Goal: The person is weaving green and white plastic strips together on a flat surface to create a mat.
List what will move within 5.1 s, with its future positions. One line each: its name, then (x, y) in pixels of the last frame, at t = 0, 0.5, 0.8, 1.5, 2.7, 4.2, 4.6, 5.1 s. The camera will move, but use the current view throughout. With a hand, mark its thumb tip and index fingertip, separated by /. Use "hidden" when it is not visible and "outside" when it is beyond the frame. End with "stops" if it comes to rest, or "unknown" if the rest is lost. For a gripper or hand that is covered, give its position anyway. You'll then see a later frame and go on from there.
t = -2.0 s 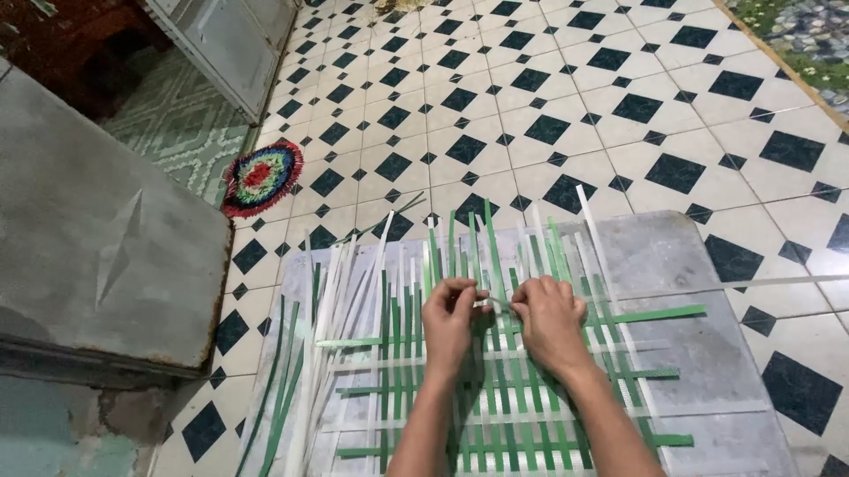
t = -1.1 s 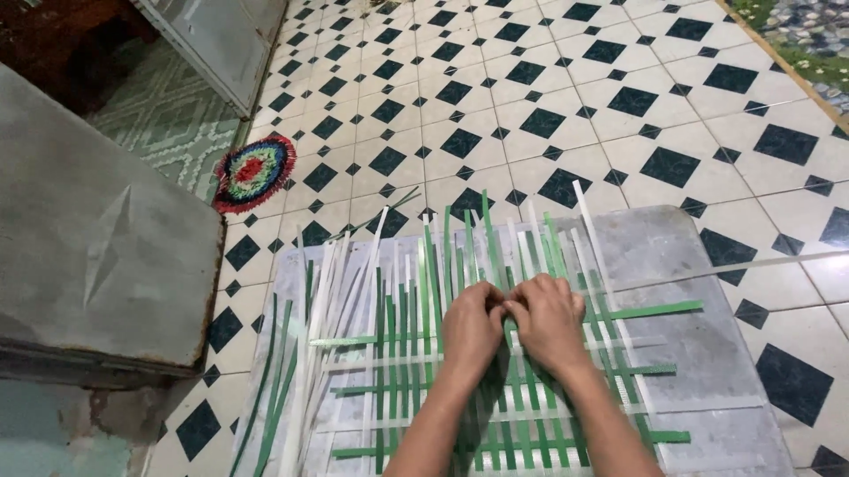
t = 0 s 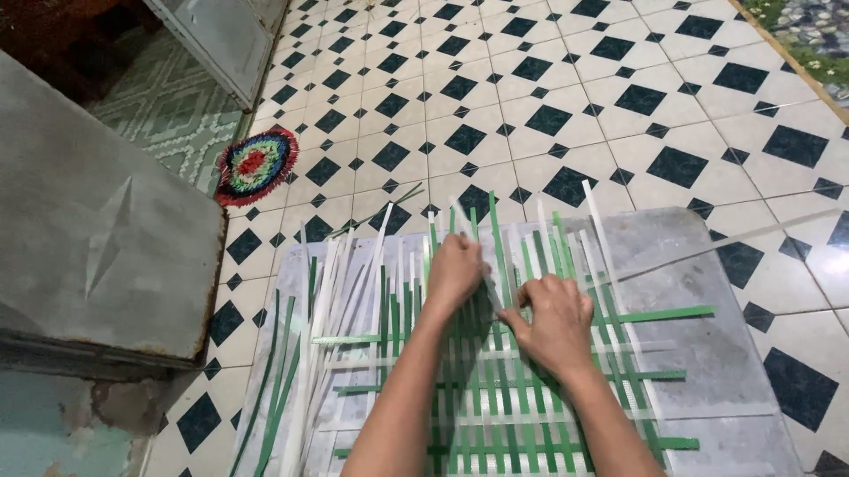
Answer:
long translucent white plastic strip: (671, 262) (665, 259) (674, 260) (681, 268) (658, 268) (639, 294) stops
left hand: (482, 250)/(480, 259) (493, 329)/(500, 304) (506, 318)/(496, 305) (511, 315)/(493, 311) (466, 319)/(479, 310) (457, 286)/(466, 280) (479, 267)/(479, 261) (481, 271)/(475, 266)
right hand: (507, 313)/(519, 307) (506, 309)/(522, 311) (506, 307)/(521, 310) (518, 297)/(522, 304) (633, 274)/(637, 256) (486, 310)/(483, 300) (496, 309)/(494, 310) (499, 310)/(492, 306)

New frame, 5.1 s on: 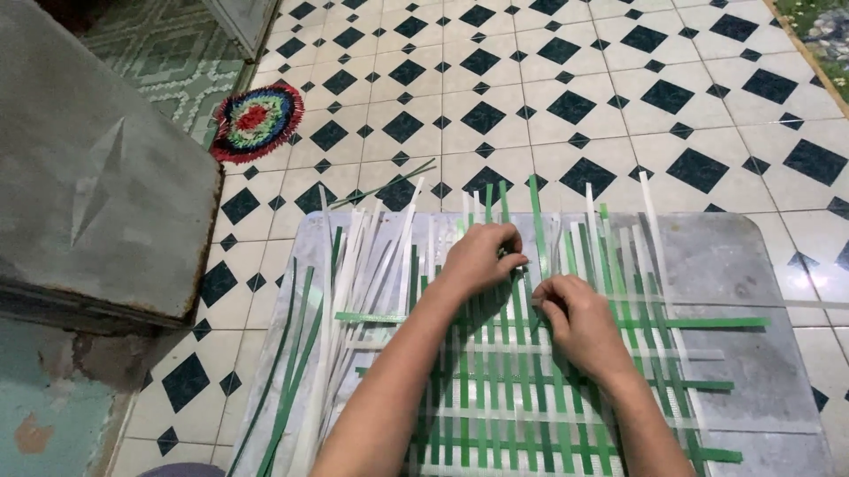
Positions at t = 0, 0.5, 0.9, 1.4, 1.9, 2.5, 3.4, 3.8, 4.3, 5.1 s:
long translucent white plastic strip: (703, 303) (724, 305) (734, 309) (715, 305) (705, 301) (700, 300) (708, 298) (709, 288) (695, 291) (673, 309)
left hand: (524, 261)/(518, 254) (522, 249)/(514, 222) (520, 232)/(527, 208) (510, 277)/(522, 287) (506, 297)/(510, 288) (503, 243)/(500, 232) (519, 287)/(528, 273) (506, 300)/(504, 291) (499, 296)/(502, 301) (486, 309)/(492, 310)
right hand: (542, 304)/(535, 298) (536, 311)/(535, 307) (539, 314)/(536, 300) (539, 300)/(533, 294) (528, 302)/(528, 291) (520, 303)/(521, 295) (530, 311)/(522, 297) (526, 309)/(520, 297) (702, 283)/(701, 285) (681, 302)/(691, 309)

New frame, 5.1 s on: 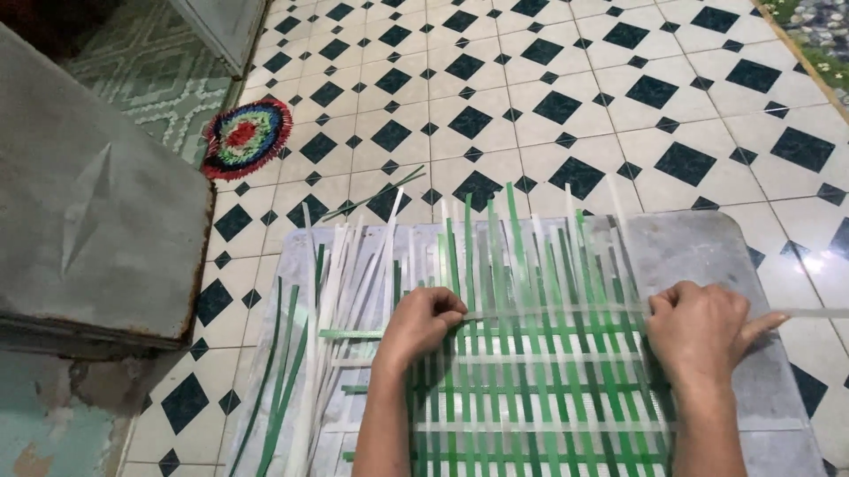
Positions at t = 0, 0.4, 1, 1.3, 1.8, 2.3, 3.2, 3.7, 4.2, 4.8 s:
long translucent white plastic strip: (645, 307) (644, 302) (666, 299) (655, 301) (653, 305) (659, 303) (651, 304) (652, 306) (648, 305) (636, 305)
left hand: (460, 317)/(466, 317) (462, 316)/(457, 303) (466, 233)/(468, 210) (417, 255)/(428, 262) (406, 330)/(431, 336) (458, 242)/(458, 235) (406, 263)/(418, 269) (394, 324)/(427, 326) (456, 292)/(470, 294) (444, 222)/(445, 222)
right hand: (655, 298)/(667, 305) (483, 320)/(479, 302) (483, 324)/(483, 314) (481, 314)/(481, 319) (485, 311)/(483, 315) (485, 325)/(483, 313) (479, 324)/(482, 317) (486, 320)/(483, 317) (481, 328)/(481, 318) (477, 327)/(482, 314)

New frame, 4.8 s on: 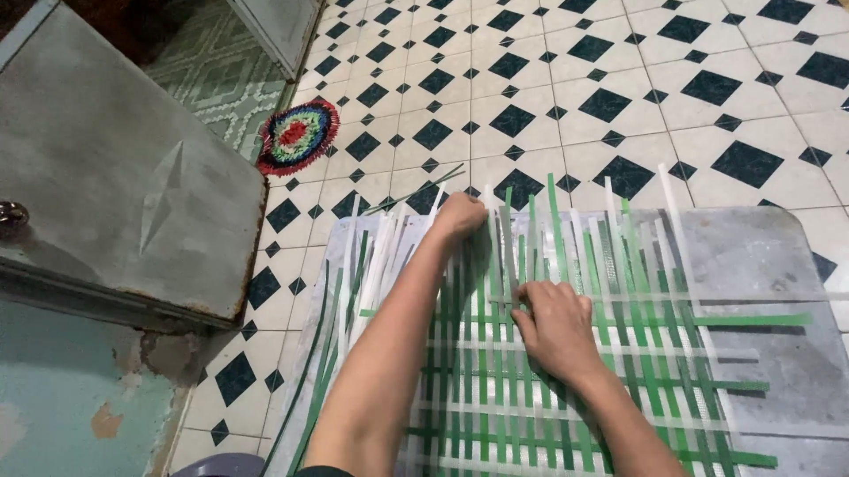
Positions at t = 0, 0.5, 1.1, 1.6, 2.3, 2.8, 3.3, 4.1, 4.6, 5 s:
long translucent white plastic strip: (679, 295) (688, 297) (686, 298) (730, 308) (690, 302) (670, 292) (664, 283) (656, 280) (655, 279) (653, 270)
left hand: (483, 212)/(485, 213) (490, 225)/(477, 234) (484, 303)/(499, 287) (489, 303)/(506, 271) (486, 306)/(482, 237) (475, 299)/(466, 284) (486, 254)/(481, 242) (478, 274)/(474, 247) (472, 295)/(473, 289) (483, 305)/(493, 271)
right hand: (512, 312)/(518, 301) (516, 313)/(519, 302) (516, 317)/(521, 302) (532, 319)/(527, 297) (528, 320)/(530, 290) (513, 308)/(497, 297) (500, 305)/(501, 300) stops

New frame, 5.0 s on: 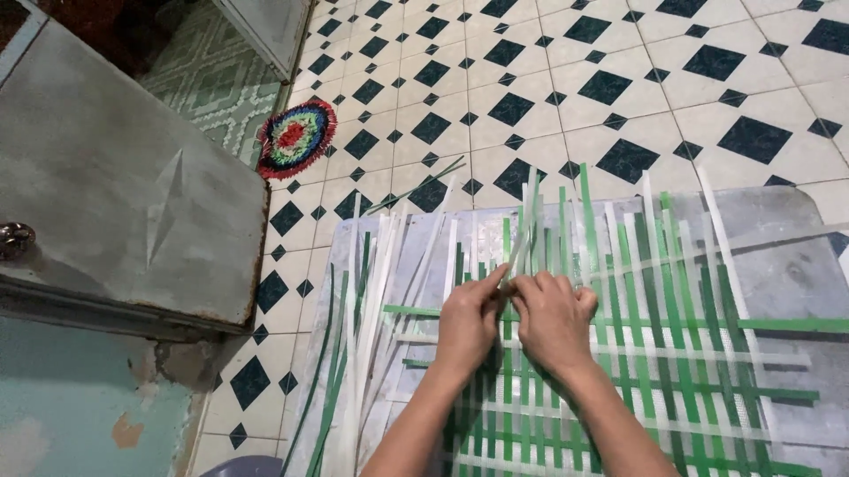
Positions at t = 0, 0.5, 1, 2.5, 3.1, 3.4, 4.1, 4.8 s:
long translucent white plastic strip: (670, 257) (654, 252) (667, 257) (663, 256) (644, 263) (645, 269) (645, 273) (684, 290)
left hand: (496, 301)/(504, 267) (464, 310)/(485, 274) (468, 295)/(470, 284) (480, 289)/(477, 296) (485, 278)/(460, 260) (724, 340)/(721, 290) (720, 338)/(711, 284) (570, 307)/(570, 287)
right hand: (514, 297)/(510, 296) (514, 299)/(507, 292) (520, 301)/(520, 275) (751, 242)/(765, 254) (754, 248)/(744, 259) (753, 259)/(737, 259) (741, 263)/(739, 278) (744, 298)/(749, 299)

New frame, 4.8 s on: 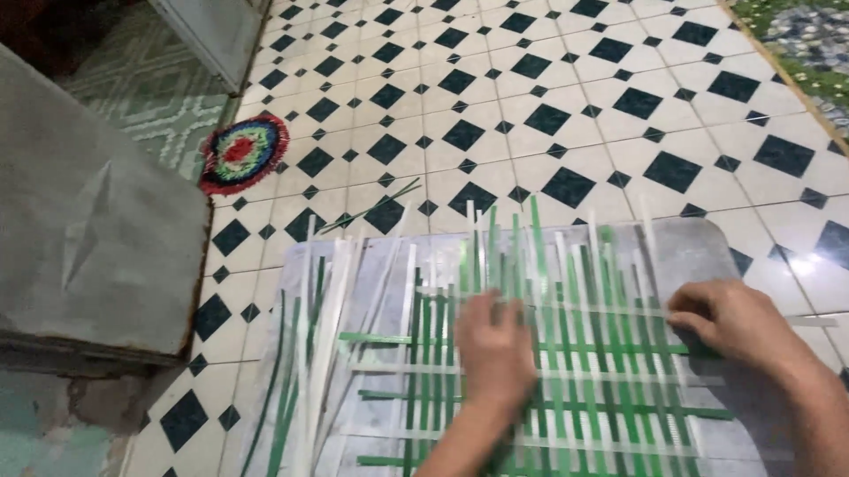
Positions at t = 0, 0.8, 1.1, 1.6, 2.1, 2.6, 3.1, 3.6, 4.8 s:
long translucent white plastic strip: (621, 311) (578, 306) (568, 302) (577, 303) stops
left hand: (523, 331)/(523, 312) (433, 314)/(427, 290) (428, 315)/(426, 292) (429, 283)/(432, 281) (439, 270)/(432, 272) (431, 265)/(435, 266) (453, 265)/(454, 261) (439, 302)/(445, 295) (378, 286)/(395, 288)
right hand: (670, 318)/(674, 319) (449, 312)/(447, 284) (451, 311)/(449, 283) (452, 311)/(445, 290) (457, 313)/(458, 311) (447, 304)/(453, 305) (448, 302)/(454, 302) (453, 306)/(452, 302) (444, 309)/(455, 309)

